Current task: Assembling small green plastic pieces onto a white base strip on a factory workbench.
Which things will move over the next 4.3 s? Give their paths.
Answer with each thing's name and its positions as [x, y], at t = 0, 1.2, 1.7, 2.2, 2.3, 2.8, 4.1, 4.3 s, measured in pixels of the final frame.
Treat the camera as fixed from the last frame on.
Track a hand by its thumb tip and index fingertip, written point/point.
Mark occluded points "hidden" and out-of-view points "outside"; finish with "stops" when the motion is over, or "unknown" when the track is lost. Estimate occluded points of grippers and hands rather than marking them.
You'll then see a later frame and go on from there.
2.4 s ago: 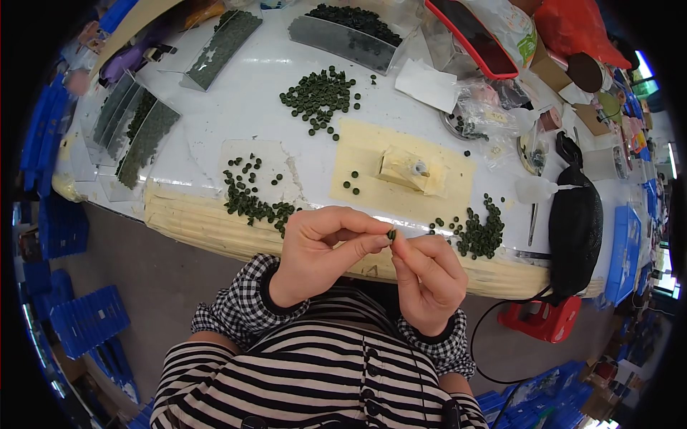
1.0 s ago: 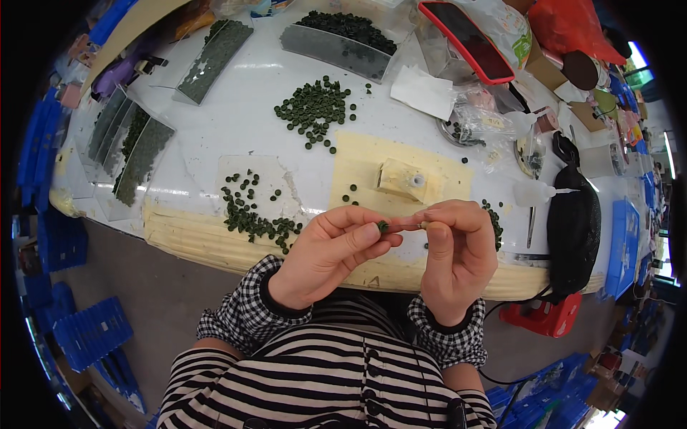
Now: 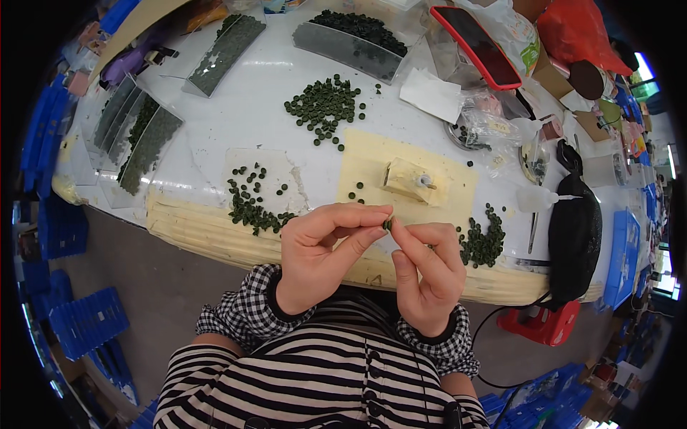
small green plastic piece: [388, 225] [388, 239] [388, 239] [346, 202] [339, 194] [330, 190] stops
small green plastic piece: hidden hidden hidden [323, 250] [323, 250] [324, 249] [385, 239] [384, 239]
left hand: [373, 233]/[381, 214] [373, 246]/[383, 229] [374, 244]/[383, 228] [333, 203]/[339, 195] [329, 197]/[334, 188] [321, 236]/[318, 229] [372, 243]/[390, 227] [374, 244]/[387, 227]
right hand: [389, 250]/[393, 222] [389, 264]/[391, 238] [388, 264]/[390, 239] [441, 240]/[446, 232] [438, 242]/[443, 236] [420, 241]/[423, 238] [408, 255]/[416, 237] [406, 259]/[413, 240]

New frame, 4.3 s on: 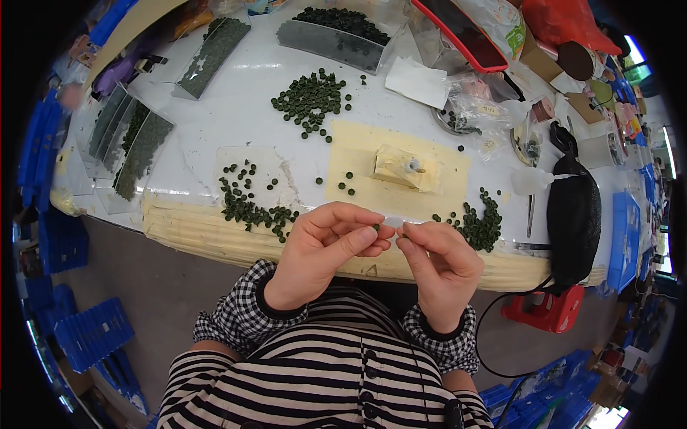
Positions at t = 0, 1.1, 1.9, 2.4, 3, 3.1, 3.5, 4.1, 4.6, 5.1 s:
thin metal glue needle: [419, 169] [419, 169] [419, 169] [419, 169] [419, 169] [419, 169] [419, 169] [419, 169] [431, 204] [402, 224]
small green plastic piece: [376, 227] [387, 232] [386, 238] [383, 235] [384, 243] [384, 243] [384, 244] [372, 223] [369, 221] [376, 226]
small green plastic cap: [404, 236] [389, 231] [388, 238] [385, 235] [386, 243] [386, 243] [386, 244] hidden hidden hidden
left hand: [366, 232]/[379, 215] [371, 242]/[380, 227] [370, 243]/[382, 231] [371, 247]/[382, 226] [371, 250]/[377, 234] [371, 249]/[378, 234] [369, 251]/[378, 238] [360, 230]/[369, 215] [351, 223]/[367, 213] [359, 225]/[372, 220]
right hand: [400, 246]/[405, 226] [391, 244]/[395, 229] [385, 262]/[386, 238] [389, 256]/[388, 234] [385, 263]/[387, 241] [385, 263]/[385, 241] [383, 265]/[383, 243] [437, 209]/[444, 188] [449, 204]/[456, 194] [421, 221]/[424, 212]

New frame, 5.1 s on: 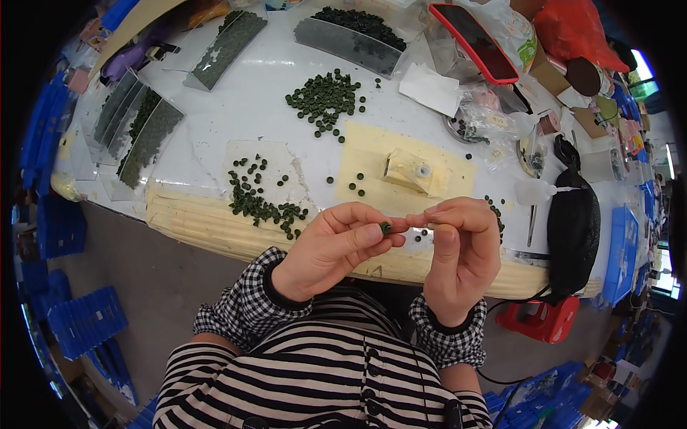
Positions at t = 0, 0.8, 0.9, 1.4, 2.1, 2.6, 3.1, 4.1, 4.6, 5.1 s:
thin metal glue needle: [413, 226] [431, 175] stops
small green plastic piece: [385, 227] [373, 214] [373, 215] [380, 224] [380, 226] [348, 204] [348, 199] stops
small green plastic piece: hidden hidden hidden hidden hidden [328, 248] [333, 248] [392, 240] stops
small green plastic cap: hidden hidden hidden hidden hidden [419, 237] [416, 237] [406, 242] [401, 241] [401, 238]
left hand: [370, 226]/[382, 221] [362, 225]/[367, 208] [363, 226]/[367, 209] [368, 234]/[374, 215] [365, 233]/[377, 220] [342, 210]/[344, 197] [327, 250]/[327, 241] [386, 248]/[396, 230] [384, 253]/[395, 233] [381, 250]/[390, 234]
right hand: [431, 225]/[434, 216] [437, 175]/[447, 165] [434, 190]/[443, 175] [383, 246]/[384, 220] [383, 248]/[383, 223] [425, 242]/[429, 234] [418, 240]/[425, 240] [406, 246]/[409, 241] [400, 244]/[408, 239] [399, 242]/[407, 238]

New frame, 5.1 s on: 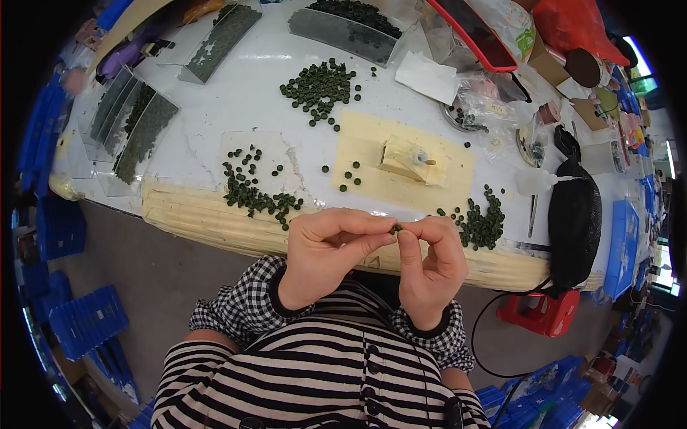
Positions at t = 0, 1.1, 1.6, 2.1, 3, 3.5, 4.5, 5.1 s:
thin metal glue needle: [428, 161] [428, 161] [428, 161] [428, 161] [428, 161] [428, 161] [423, 210] [415, 219]
left hand: [378, 240]/[387, 223] [375, 235]/[389, 221] [378, 232]/[388, 220] [379, 234]/[386, 221] [374, 235]/[385, 223] [377, 233]/[387, 220] [373, 217]/[388, 210] [371, 218]/[388, 212]
right hand: [396, 232]/[405, 227] [397, 243]/[395, 227] [396, 248]/[398, 227] [394, 250]/[397, 227] [389, 250]/[395, 226] [388, 249]/[393, 224] [456, 204]/[451, 196] [436, 217]/[437, 207]

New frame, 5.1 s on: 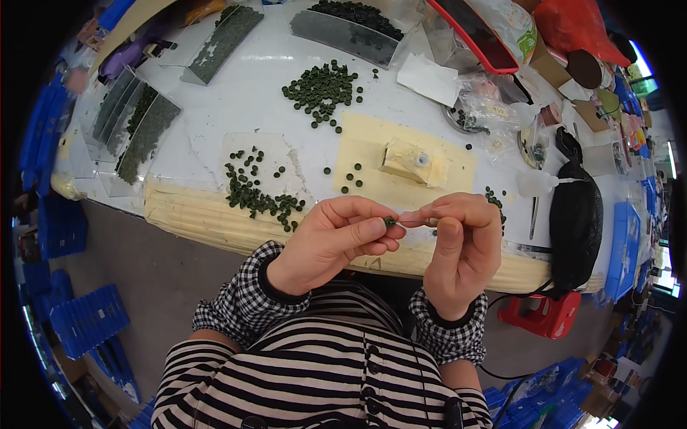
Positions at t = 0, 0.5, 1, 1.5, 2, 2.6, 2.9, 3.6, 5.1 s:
thin metal glue needle: [415, 221] [445, 165] [431, 162] stops
small green plastic piece: [390, 222] [383, 210] [380, 213] [386, 222] stops
left hand: [372, 219]/[389, 214] [368, 214]/[381, 201] [363, 221]/[372, 206] [370, 227]/[380, 210] [369, 224]/[378, 206] [374, 229]/[376, 210] [374, 230]/[374, 211] [375, 229]/[377, 213] [370, 227]/[379, 208]
right hand: [437, 219]/[437, 209] [457, 166]/[464, 168] [402, 219]/[412, 201] [387, 229]/[393, 215] [387, 236]/[388, 214] stops

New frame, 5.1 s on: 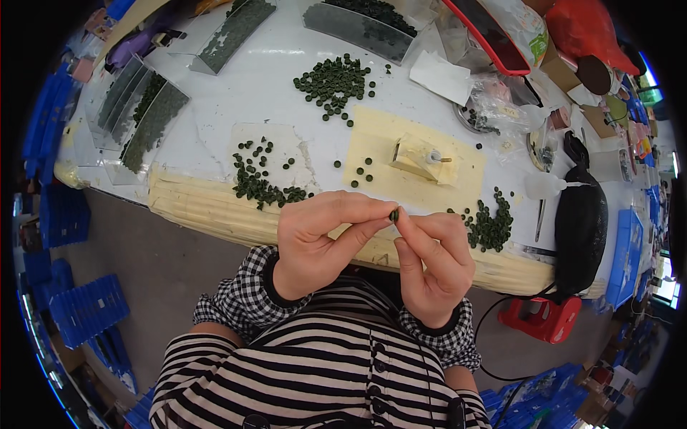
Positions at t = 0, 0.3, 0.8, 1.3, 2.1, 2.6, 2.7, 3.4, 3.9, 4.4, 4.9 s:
small green plastic piece: [394, 216] [394, 216] [391, 205] [354, 171] [354, 172] [355, 170] [353, 166] [365, 187] [355, 172] stops
left hand: [380, 222]/[390, 203] [380, 221]/[392, 204] [376, 213]/[384, 198] [338, 179]/[342, 167] [347, 182]/[350, 166] [347, 177]/[353, 146] [348, 175]/[347, 127] [361, 198]/[316, 103] [354, 182]/[361, 155] [323, 225]/[319, 212] [336, 223]/[330, 213]
right hand: [393, 238]/[398, 210] [394, 239]/[397, 211] [408, 228]/[414, 205] [452, 220]/[456, 213] [448, 217]/[451, 210] [448, 217]/[453, 213] [446, 217]/[452, 213] [447, 218]/[453, 214] [446, 219]/[453, 217] [457, 218]/[463, 217] [443, 226]/[450, 223]

